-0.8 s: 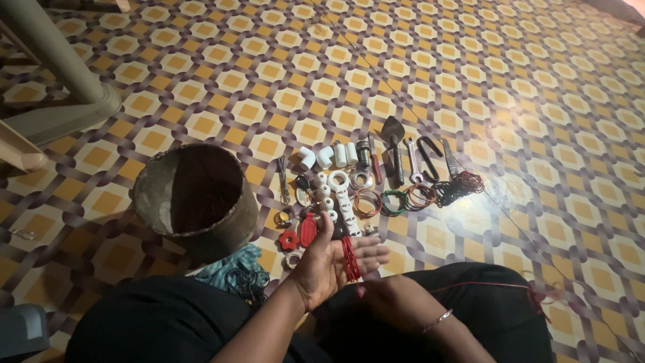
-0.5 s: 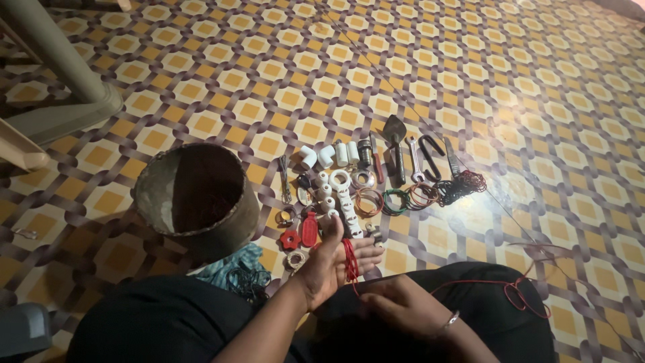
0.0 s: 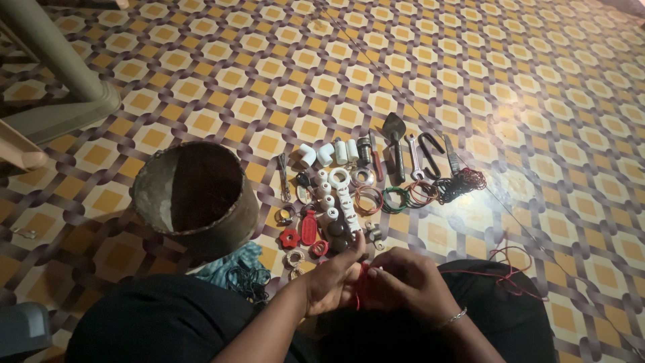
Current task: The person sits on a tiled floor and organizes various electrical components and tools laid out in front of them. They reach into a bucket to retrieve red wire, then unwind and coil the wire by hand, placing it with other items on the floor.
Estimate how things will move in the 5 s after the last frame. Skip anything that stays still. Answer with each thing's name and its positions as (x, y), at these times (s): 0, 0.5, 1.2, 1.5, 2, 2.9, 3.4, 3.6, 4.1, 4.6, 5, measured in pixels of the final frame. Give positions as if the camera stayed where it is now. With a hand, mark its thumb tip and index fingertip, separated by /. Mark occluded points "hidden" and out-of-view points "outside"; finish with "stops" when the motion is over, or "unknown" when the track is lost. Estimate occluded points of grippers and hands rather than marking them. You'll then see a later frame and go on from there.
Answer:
red wire: (361, 284) (361, 288) (350, 256) (337, 251) (339, 257) (344, 258) (345, 267) (356, 276) (366, 291) stops
left hand: (358, 236)/(389, 266) (362, 235)/(398, 299) (317, 214)/(367, 267) (327, 216)/(341, 245) (336, 220)/(366, 262) (302, 215)/(374, 241) (325, 223)/(367, 249) (347, 232)/(379, 268) (383, 289)/(396, 287) (381, 287)/(392, 292) (376, 282)/(398, 303)
right hand: (376, 274)/(373, 272) (384, 264)/(381, 263) (467, 254)/(483, 269) (535, 278)/(544, 304) (572, 307)/(574, 310) (360, 287)/(355, 277) (367, 312)/(359, 305) (374, 300)/(366, 291) (384, 277)/(379, 269) stops

